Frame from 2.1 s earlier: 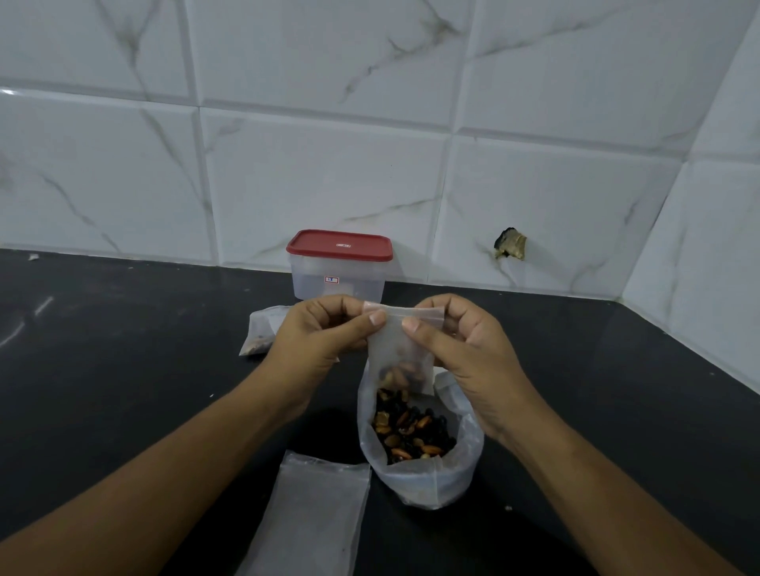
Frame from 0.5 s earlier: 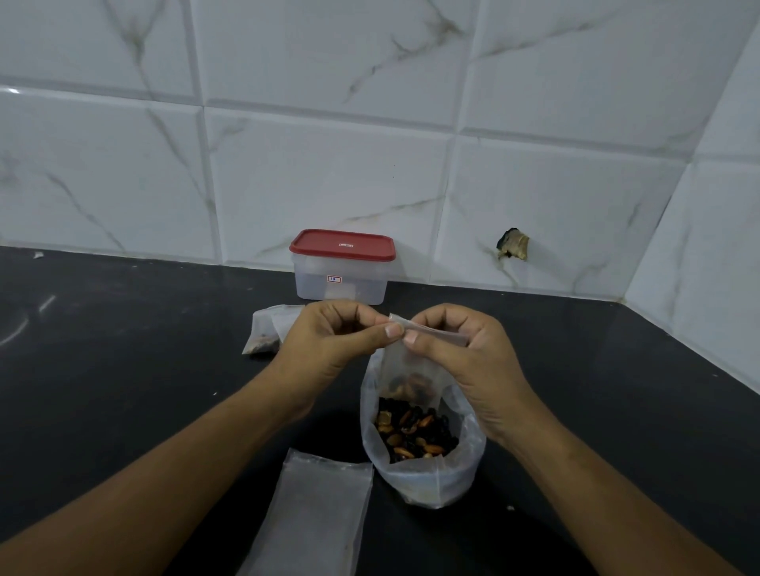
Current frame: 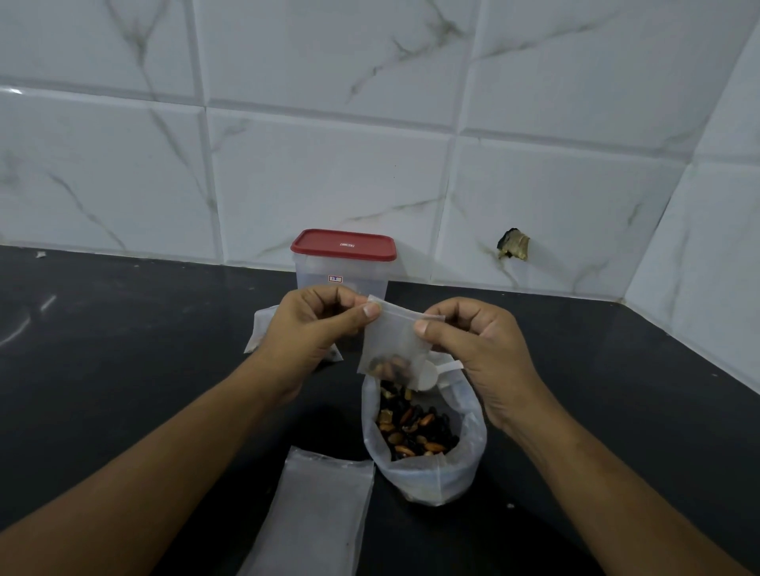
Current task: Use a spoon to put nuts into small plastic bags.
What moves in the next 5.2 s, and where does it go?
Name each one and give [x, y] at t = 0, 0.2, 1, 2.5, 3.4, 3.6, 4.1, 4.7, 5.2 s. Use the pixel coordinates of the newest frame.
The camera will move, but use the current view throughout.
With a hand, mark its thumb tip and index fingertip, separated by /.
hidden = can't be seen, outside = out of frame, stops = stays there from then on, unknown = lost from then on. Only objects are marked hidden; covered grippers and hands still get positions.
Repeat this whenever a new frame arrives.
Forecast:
small zip bag of nuts: [397, 342] [389, 338] [273, 307] [274, 338] stops
small clear zip bag: [312, 515] [312, 515] [312, 515] [291, 444] [383, 327] [385, 328] [400, 334] [387, 342] [373, 333]
left hand: [371, 310]/[371, 316] [364, 306]/[365, 313] [262, 269]/[272, 272] [291, 286]/[296, 280] [390, 329]/[388, 342] [390, 330]/[389, 344] [398, 336]/[390, 349] [416, 378]/[410, 300] [404, 343]/[389, 304]
right hand: [420, 328]/[421, 327] [423, 326]/[424, 325] [348, 404]/[341, 399] [347, 407]/[348, 413] [390, 346]/[402, 332] [397, 341]/[398, 341] [430, 343]/[414, 340] [400, 338]/[394, 343] [431, 322]/[419, 306]

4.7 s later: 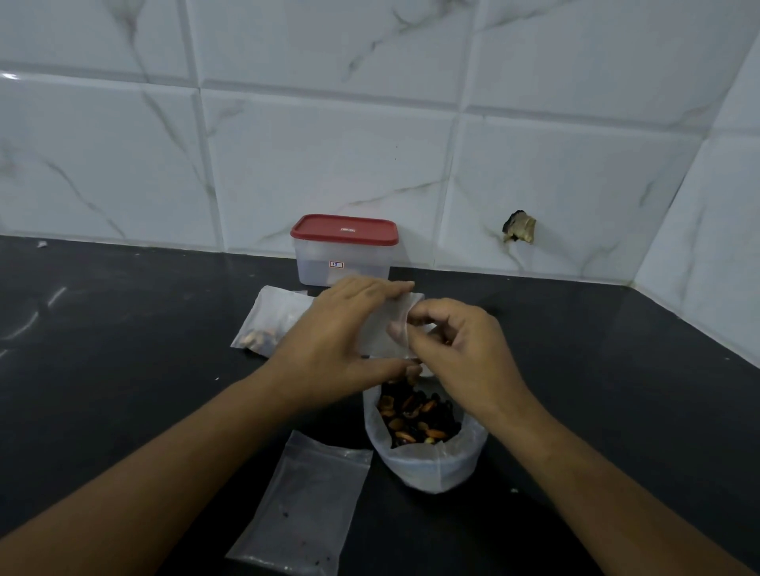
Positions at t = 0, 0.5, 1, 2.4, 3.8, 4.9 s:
small clear zip bag: [387, 327] [373, 317] [371, 326] [366, 332] stops
white plastic measuring spoon: [427, 369] [427, 369] [438, 360] [415, 358] [392, 329] [434, 337]
left hand: [417, 362]/[410, 283] [405, 327]/[389, 288] [398, 330]/[383, 304] [385, 342]/[376, 314] [401, 351]/[390, 324] [397, 349]/[384, 328]
right hand: [401, 323]/[394, 327] [433, 305]/[420, 289] [450, 357]/[478, 357] [426, 345]/[418, 348] [412, 323]/[405, 321] [450, 316]/[440, 322]

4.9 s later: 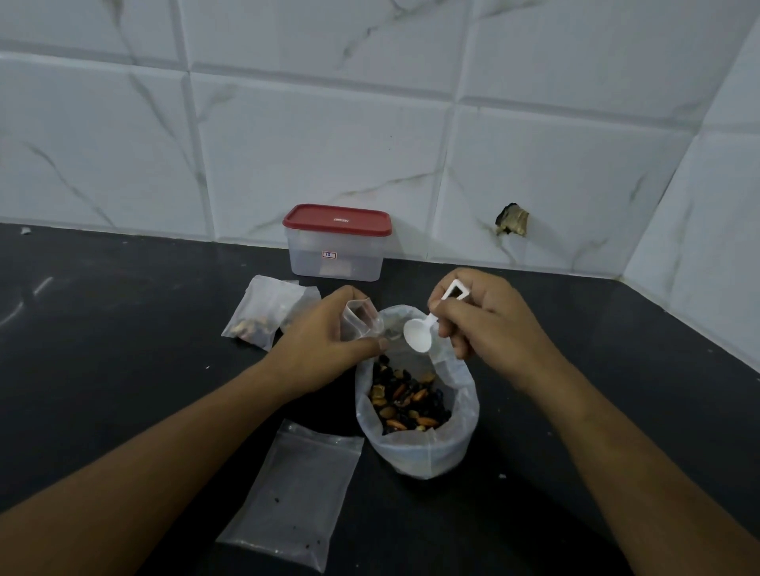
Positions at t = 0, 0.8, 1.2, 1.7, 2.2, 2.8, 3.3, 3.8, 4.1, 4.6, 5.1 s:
white plastic measuring spoon: [426, 325] [423, 358] [410, 355] [424, 326] [377, 323] [391, 302] [414, 320] [407, 388] [418, 363] [424, 377] [414, 397]
left hand: [389, 339]/[377, 318] [388, 338]/[377, 316] [387, 337]/[377, 313] [388, 333]/[376, 314] [393, 340]/[379, 315] [391, 336]/[375, 310] [376, 332]/[372, 313] [371, 332]/[370, 311] stops
right hand: [443, 306]/[433, 311] [431, 329]/[426, 339] [424, 328]/[416, 335] [448, 306]/[437, 310] [399, 314]/[391, 315] [420, 300]/[411, 301] [442, 308]/[434, 313] [428, 356]/[414, 359] [442, 335]/[429, 339] [446, 350]/[435, 353] [434, 372]/[420, 377]

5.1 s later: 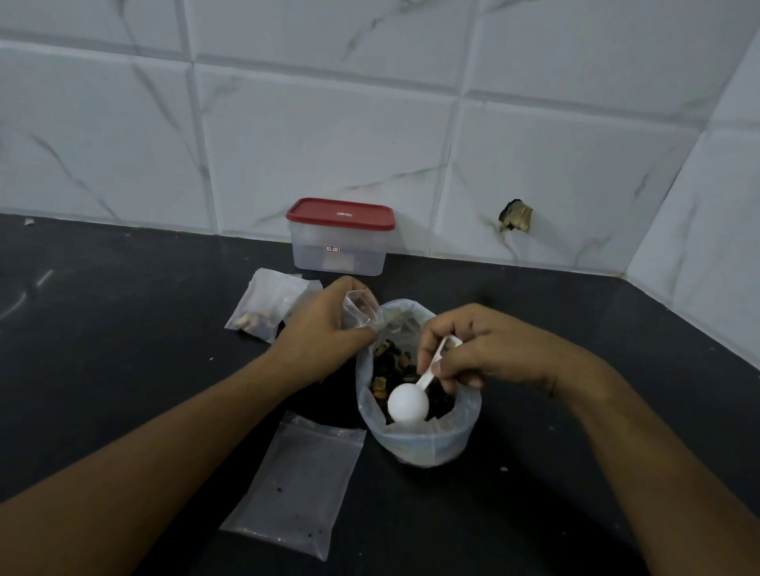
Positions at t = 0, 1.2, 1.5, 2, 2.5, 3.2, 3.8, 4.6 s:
white plastic measuring spoon: [417, 391] [416, 362] [419, 320] [407, 333] [401, 344] [405, 336] [394, 293] [388, 303]
left hand: [373, 326]/[373, 305] [374, 329]/[374, 306] [376, 326]/[375, 307] [375, 325]/[375, 306] [374, 329]/[376, 307] [382, 321]/[377, 303] [398, 325]/[380, 303] [398, 329]/[380, 303]
right hand: [437, 366]/[423, 371] [439, 347]/[423, 346] [447, 315]/[437, 314] [417, 321]/[419, 334] [420, 324]/[409, 334] [429, 322]/[418, 329] [426, 297]/[411, 292] [416, 304]/[403, 296]

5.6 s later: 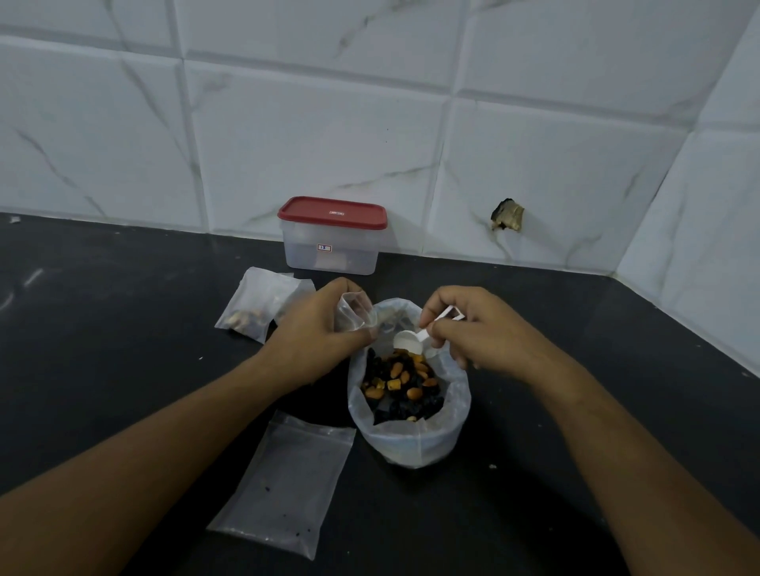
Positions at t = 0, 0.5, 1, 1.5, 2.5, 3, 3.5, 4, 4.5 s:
small clear zip bag: [354, 315] [353, 314] [353, 316] [348, 318] [346, 315] [339, 331] [345, 318] [300, 347] [339, 305]
white plastic measuring spoon: [416, 338] [414, 333] [381, 304] [351, 316] [417, 339] [413, 345] stops
left hand: [377, 327]/[370, 307] [378, 325]/[370, 306] [383, 330]/[370, 304] [381, 336]/[367, 309] [392, 310]/[366, 289] [335, 268]/[364, 290] [338, 263]/[350, 272] [286, 230]/[306, 242] [316, 223]/[342, 255]
right hand: [439, 326]/[423, 327] [440, 321]/[428, 322] [409, 301]/[402, 297] [383, 326]/[356, 320] [425, 322]/[446, 321] [418, 301]/[443, 274] [354, 322]/[354, 298] [336, 340]/[324, 336] [377, 298]/[370, 287]

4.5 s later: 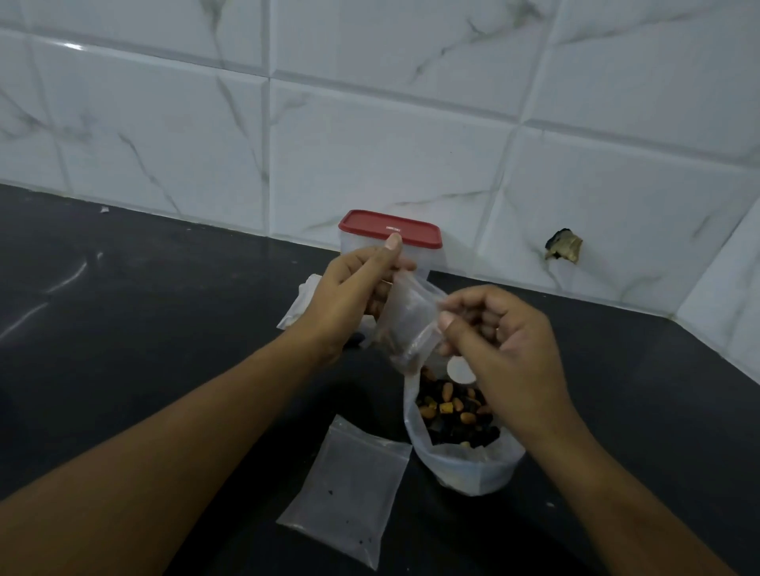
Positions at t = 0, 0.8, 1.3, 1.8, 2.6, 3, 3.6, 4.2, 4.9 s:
small clear zip bag: [407, 322] [426, 310] [446, 322] [479, 311] [479, 308] [454, 325] [453, 323] [455, 336] [443, 336]
left hand: [394, 241]/[410, 272] [417, 276]/[416, 291] [428, 293]/[425, 299] [444, 323]/[442, 317] [431, 311]/[436, 292] [432, 295]/[433, 300] [430, 292]/[428, 294] [439, 303]/[441, 305] [447, 308]/[450, 299]
right hand: [446, 319]/[442, 308] [440, 332]/[442, 327] [476, 305]/[472, 307] [507, 291]/[502, 291] [511, 290]/[507, 293] [484, 302]/[484, 299] [481, 302]/[481, 300] [470, 310]/[469, 307] [469, 312]/[472, 311]

